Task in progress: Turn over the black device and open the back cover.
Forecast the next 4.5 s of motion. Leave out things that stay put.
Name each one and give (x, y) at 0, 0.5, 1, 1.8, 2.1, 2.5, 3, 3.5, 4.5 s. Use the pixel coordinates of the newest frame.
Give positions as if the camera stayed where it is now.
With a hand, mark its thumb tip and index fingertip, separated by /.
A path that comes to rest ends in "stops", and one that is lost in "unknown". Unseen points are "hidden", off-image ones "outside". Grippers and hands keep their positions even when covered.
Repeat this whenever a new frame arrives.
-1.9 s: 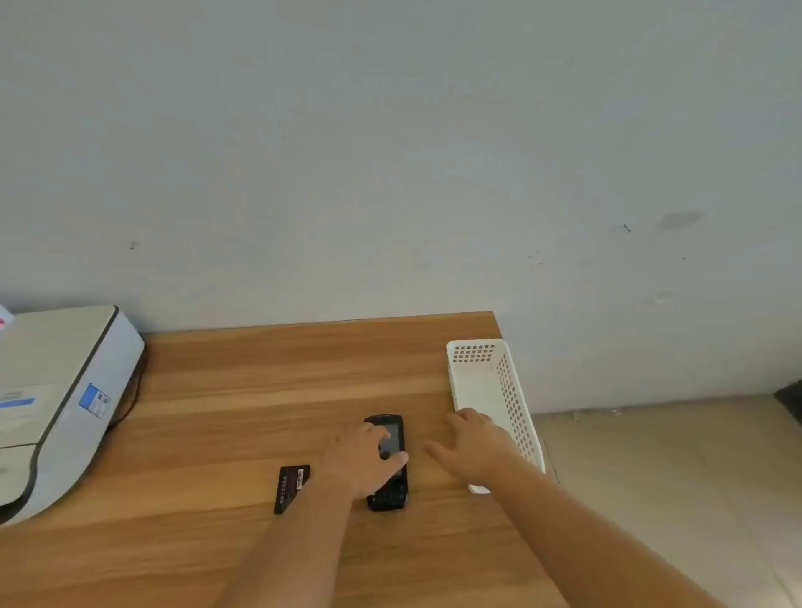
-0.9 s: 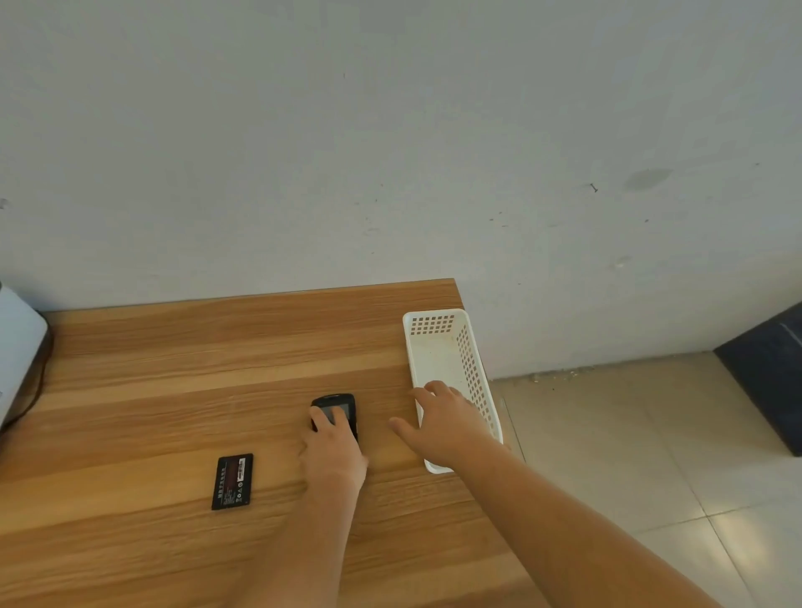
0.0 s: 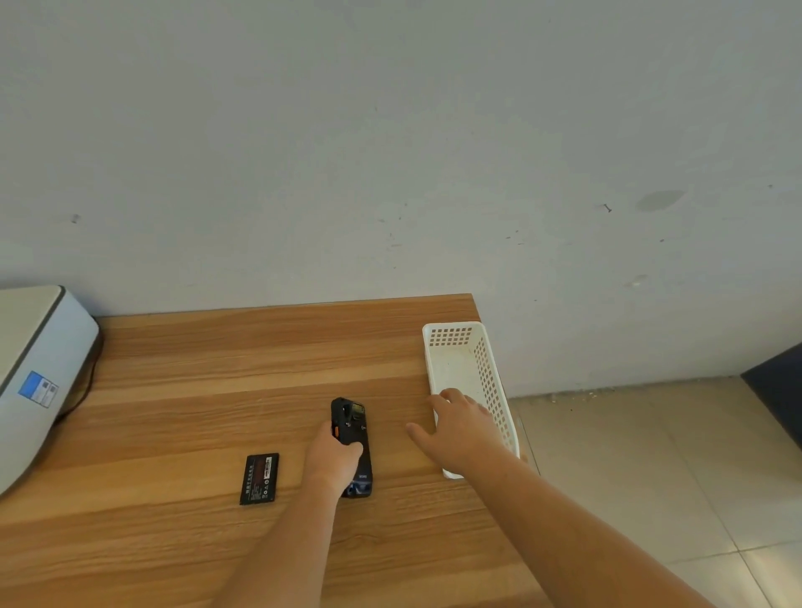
left hand: (357, 446)/(351, 433) (370, 460)/(332, 423) (370, 460)/(346, 428) (320, 465)/(303, 437) (324, 454)/(313, 434) (329, 427)/(330, 412) (335, 422)/(338, 416) (332, 423)/(334, 417) (332, 427)/(333, 420)
right hand: (407, 420)/(430, 397) (406, 423)/(428, 398) (399, 431)/(418, 406) (344, 457)/(362, 433) (351, 453)/(369, 429) (363, 426)/(367, 411) (361, 422)/(361, 421) (359, 423)/(358, 415) (360, 423)/(357, 412)

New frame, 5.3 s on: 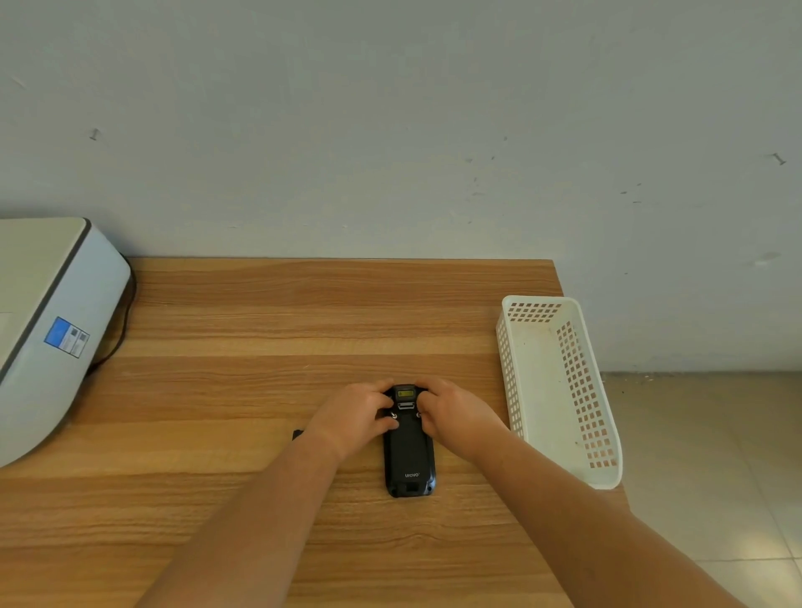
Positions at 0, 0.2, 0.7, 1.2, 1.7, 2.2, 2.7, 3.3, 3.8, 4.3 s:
left hand: (397, 416)/(397, 394) (397, 416)/(396, 397) (397, 416)/(396, 397) (398, 413)/(397, 396) (397, 415)/(396, 398) (397, 417)/(395, 398) (397, 414)/(396, 394) (396, 419)/(386, 407) (395, 415)/(391, 412) (394, 411)/(396, 413)
right hand: (420, 406)/(414, 393) (418, 407)/(414, 394) (422, 404)/(415, 393) (423, 412)/(420, 401) (424, 401)/(422, 399) (423, 407)/(418, 396) (425, 399)/(421, 397) (422, 417)/(421, 411) stops

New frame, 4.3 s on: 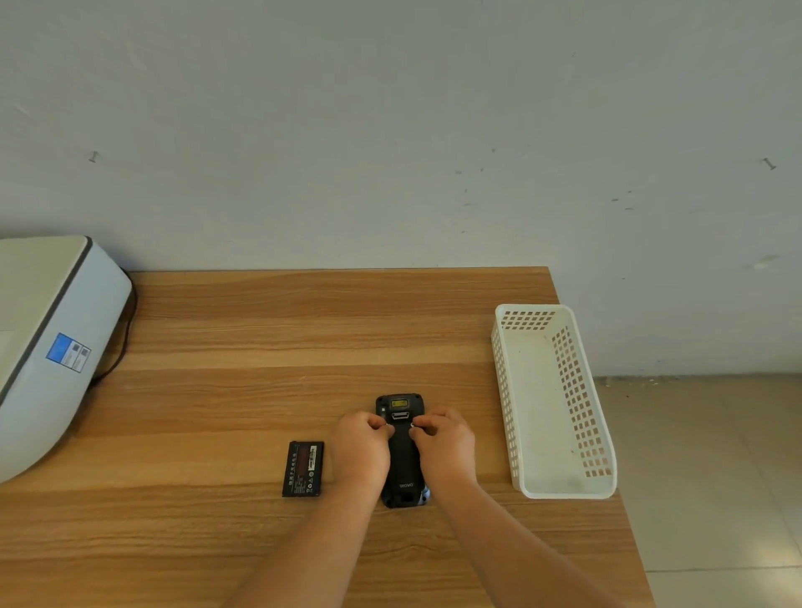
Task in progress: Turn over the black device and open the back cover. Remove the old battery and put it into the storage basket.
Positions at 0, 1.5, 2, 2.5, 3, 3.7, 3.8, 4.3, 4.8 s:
black back cover: (403, 463) (403, 463) (403, 463) (403, 463) (395, 454) (391, 460) (390, 460) (389, 452) (439, 432)
left hand: (389, 421)/(390, 424) (385, 422)/(387, 421) (387, 425)/(386, 418) (397, 450)/(378, 412) (401, 489)/(375, 418) (399, 489)/(372, 424) (394, 489)/(366, 423) (370, 491)/(363, 444) (373, 453)/(359, 447)
right hand: (418, 426)/(415, 420) (418, 426)/(415, 417) (418, 426)/(415, 416) (421, 427)/(417, 411) (391, 432)/(403, 403) (380, 433)/(402, 410) (379, 438)/(403, 407) (376, 440)/(401, 406) (423, 423)/(444, 385)

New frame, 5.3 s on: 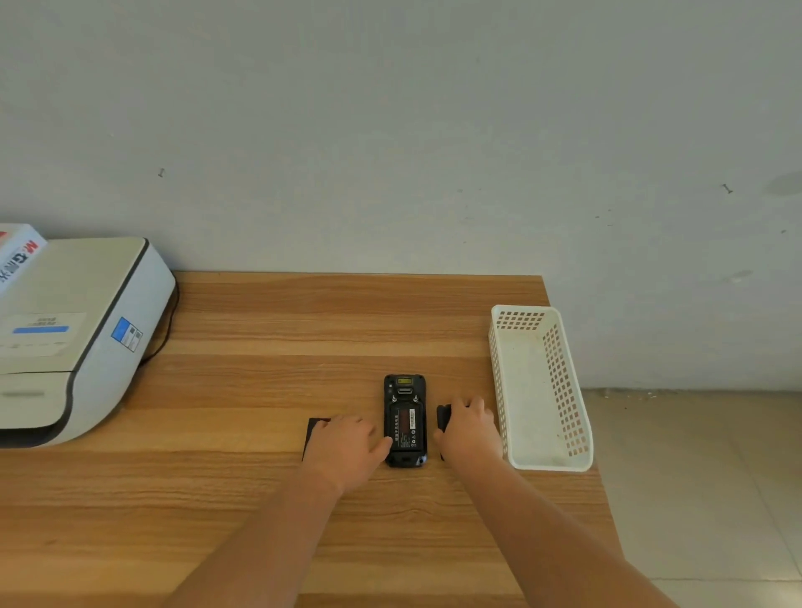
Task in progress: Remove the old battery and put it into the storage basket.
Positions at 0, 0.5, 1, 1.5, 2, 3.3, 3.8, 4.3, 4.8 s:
black rectangular battery: (406, 427) (406, 427) (406, 427) (402, 427) (402, 426) (400, 415) (471, 375) (535, 383) (523, 402)
left hand: (388, 434)/(372, 440) (384, 440)/(373, 441) (375, 434)/(365, 432) (370, 431)/(357, 444) (370, 431)/(354, 453) (357, 430)/(346, 440) (371, 421)/(366, 421) (375, 428)/(370, 415) (376, 437)/(369, 425)
right hand: (439, 425)/(453, 404) (438, 433)/(455, 410) (402, 435)/(395, 395) (412, 441)/(398, 407) (409, 446)/(402, 412) (387, 434)/(405, 408) (455, 377)/(476, 352) (519, 387)/(541, 362) (512, 408)/(529, 385)

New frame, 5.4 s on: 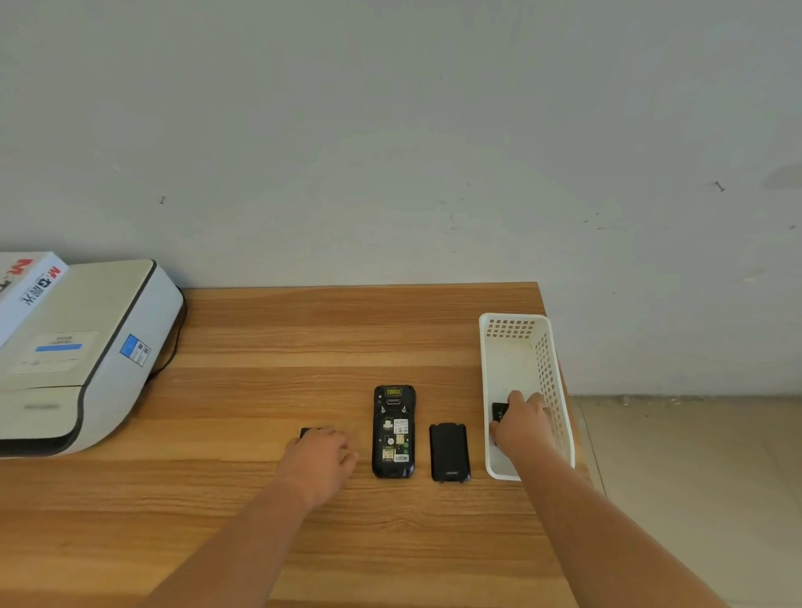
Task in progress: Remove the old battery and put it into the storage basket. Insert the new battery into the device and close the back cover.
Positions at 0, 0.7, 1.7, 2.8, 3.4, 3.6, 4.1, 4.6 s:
black rectangular battery: (306, 432) hidden (309, 451) (327, 430) (391, 438) stops
left hand: (356, 447)/(352, 438) (338, 427)/(337, 431) (303, 438)/(302, 427) (324, 453)/(330, 407) (385, 454)/(394, 410) (393, 458)/(400, 414) (390, 456)/(401, 418) (389, 446)/(394, 414)
right hand: (498, 421)/(511, 405) (438, 393)/(454, 359) (397, 441)/(411, 408) (404, 436)/(415, 412) (419, 430)/(430, 414) (420, 429)/(428, 416) (418, 431)/(425, 417) (415, 436)/(420, 426)

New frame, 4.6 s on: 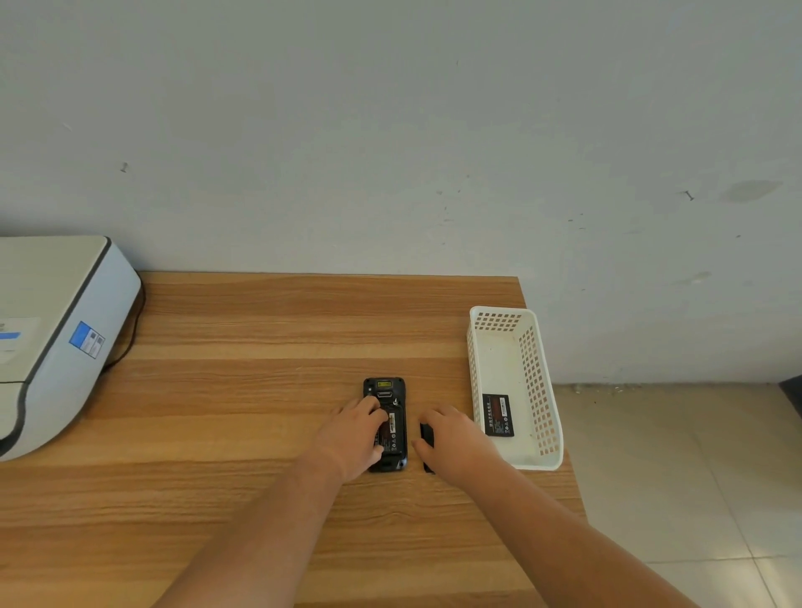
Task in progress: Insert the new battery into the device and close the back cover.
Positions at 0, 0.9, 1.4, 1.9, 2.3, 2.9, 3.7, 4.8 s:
black back cover: (430, 445) hidden hidden (436, 444) (437, 445) (436, 455) (390, 421) (386, 432)
left hand: (384, 440)/(387, 407) (377, 440)/(376, 407) (377, 438)/(378, 403) (368, 437)/(358, 409) (363, 441)/(351, 412) (366, 432)/(352, 409) (344, 431)/(336, 411) (336, 420)/(331, 403)
right hand: (415, 429)/(416, 418) (393, 441)/(397, 398) (394, 442)/(394, 403) (445, 454)/(434, 414) (444, 460)/(434, 412) (439, 438)/(426, 424) (390, 401)/(380, 386) (382, 405)/(373, 395)

